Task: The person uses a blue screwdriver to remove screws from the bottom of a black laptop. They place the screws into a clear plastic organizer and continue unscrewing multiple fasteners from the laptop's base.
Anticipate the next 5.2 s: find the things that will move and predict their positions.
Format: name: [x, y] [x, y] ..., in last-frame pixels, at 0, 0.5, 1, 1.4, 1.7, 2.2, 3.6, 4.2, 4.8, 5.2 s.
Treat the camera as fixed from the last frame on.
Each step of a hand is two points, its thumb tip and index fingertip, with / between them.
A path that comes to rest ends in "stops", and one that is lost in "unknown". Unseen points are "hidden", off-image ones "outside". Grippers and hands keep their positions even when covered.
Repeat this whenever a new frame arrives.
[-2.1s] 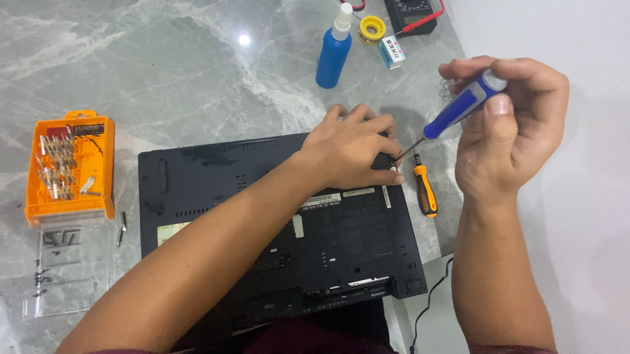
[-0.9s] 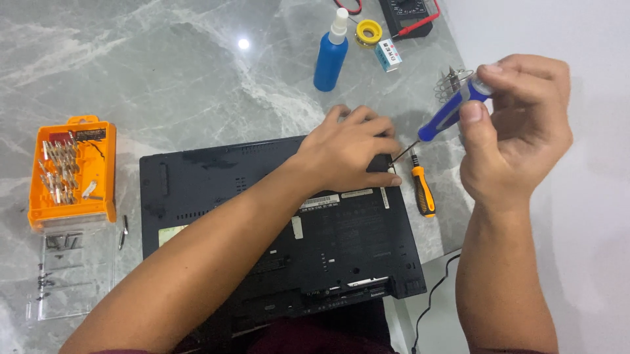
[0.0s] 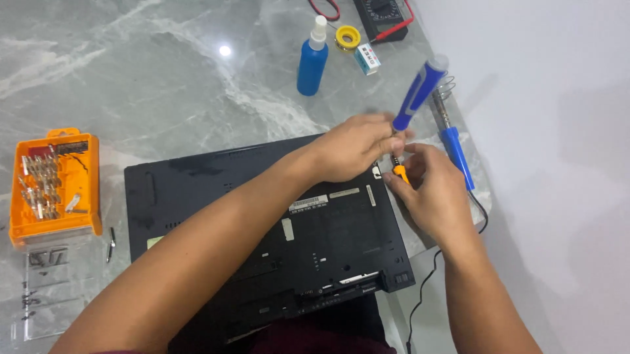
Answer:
blue screwdriver: [413, 101] [412, 102] [413, 103] [406, 117] [396, 98] [492, 104] [428, 117] [427, 116] [431, 118] [425, 118]
orange and black screwdriver: [402, 175] [413, 172] [412, 174] [414, 172] [477, 155] [533, 134] [491, 147] [485, 143] [478, 138] [496, 139]
left hand: [404, 140]/[393, 153] [403, 137]/[389, 152] [402, 135]/[388, 152] [406, 136]/[393, 158] [401, 141]/[395, 164] [396, 200]/[387, 132] [397, 200]/[387, 144] [397, 199]/[387, 142] [398, 200]/[390, 145] [397, 192]/[392, 148]
right hand: [390, 178]/[407, 152] [400, 174]/[395, 164] [402, 173]/[395, 168] [397, 174]/[395, 167] [438, 140]/[457, 121] [495, 94]/[530, 79] [448, 106]/[464, 81] [442, 98]/[460, 66] [441, 96]/[459, 72] [445, 94]/[452, 70]

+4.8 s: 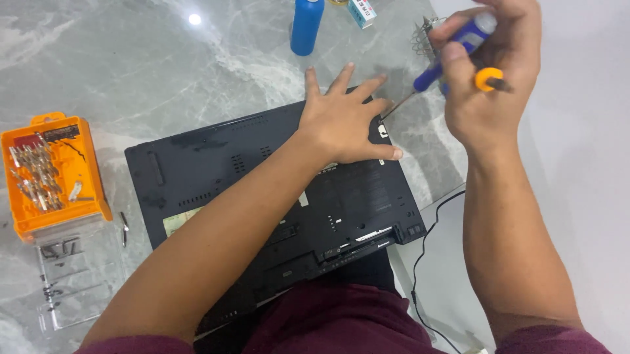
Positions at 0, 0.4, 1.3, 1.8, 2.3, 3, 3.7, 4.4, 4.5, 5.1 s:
blue screwdriver: [443, 62] [437, 62] [439, 58] [439, 57] [446, 52] [409, 126] [401, 126] stops
orange and black screwdriver: [489, 80] [509, 78] [488, 82] [489, 84] [495, 74] [420, 100] [438, 91] [404, 79] [399, 79] [397, 73]
right hand: [449, 39]/[469, 10] [455, 35]/[463, 8] [448, 39]/outside [449, 40]/outside [459, 31]/outside [401, 101]/[404, 70] [426, 97]/[441, 63] [400, 73]/[405, 51] [394, 75]/[397, 49] [384, 89]/[395, 42]

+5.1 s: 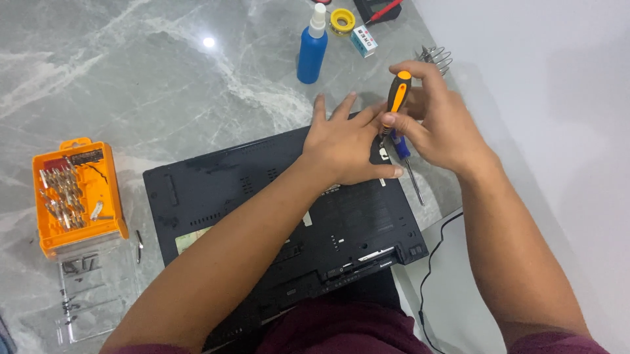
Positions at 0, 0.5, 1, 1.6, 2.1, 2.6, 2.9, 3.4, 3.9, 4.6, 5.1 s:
orange and black screwdriver: [396, 101] [399, 99] [398, 95] [419, 95] [432, 102] [432, 108] [442, 109] [462, 117] [472, 127] [410, 181] [279, 273]
small black screw: hidden hidden hidden [389, 135] [388, 131] [387, 126] [393, 116] [398, 131] [400, 133] hidden hidden
left hand: [405, 170]/[390, 110] [404, 171]/[388, 111] [405, 171]/[390, 108] [404, 171]/[388, 105] [402, 163]/[393, 105] [387, 128]/[385, 124] [389, 115]/[391, 115] [399, 128]/[398, 122] [400, 136]/[397, 126] [345, 186]/[342, 179] [234, 282]/[228, 285]
right hand: [385, 116]/[394, 74] [387, 112]/[401, 74] [387, 103]/[400, 79] [411, 93]/[426, 76] [428, 97]/[446, 84] [434, 97]/[444, 95] [448, 96]/[455, 95] [475, 104]/[473, 102] [481, 113]/[482, 110] [373, 175]/[372, 162] [240, 271]/[230, 269]

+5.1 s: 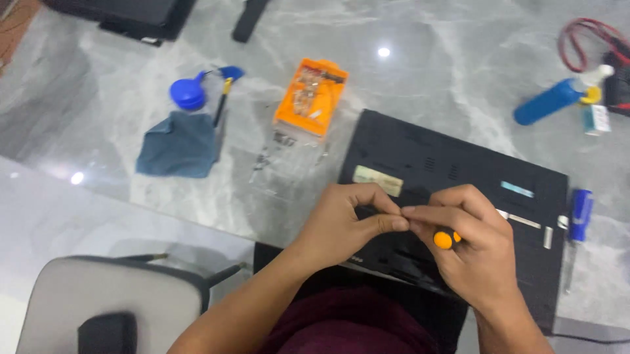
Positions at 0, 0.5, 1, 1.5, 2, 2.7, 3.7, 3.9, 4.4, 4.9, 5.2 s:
orange and black screwdriver: [446, 239] [374, 237] [345, 222] [360, 211] [373, 215] [368, 218] [378, 221] [380, 220] [384, 223] [391, 223] [397, 229]
small black screw: hidden hidden [313, 213] [300, 208] [237, 193] hidden hidden hidden hidden hidden hidden
left hand: [408, 222]/[398, 222] [348, 222]/[349, 220] [313, 217]/[314, 211] [300, 211]/[296, 205] [240, 199]/[233, 195] [227, 189]/[231, 182] [247, 196]/[240, 194] [247, 196]/[239, 193] [252, 197]/[245, 184] [249, 196]/[239, 180] [249, 197]/[240, 190]
right hand: [409, 219]/[407, 212] [354, 217]/[355, 215] [319, 212]/[317, 200] [331, 206]/[332, 202] [345, 211]/[344, 207] [344, 216]/[344, 209] [354, 219]/[355, 213] [355, 218]/[357, 213] [359, 221]/[360, 215] [366, 219]/[366, 215] [372, 223]/[372, 219]

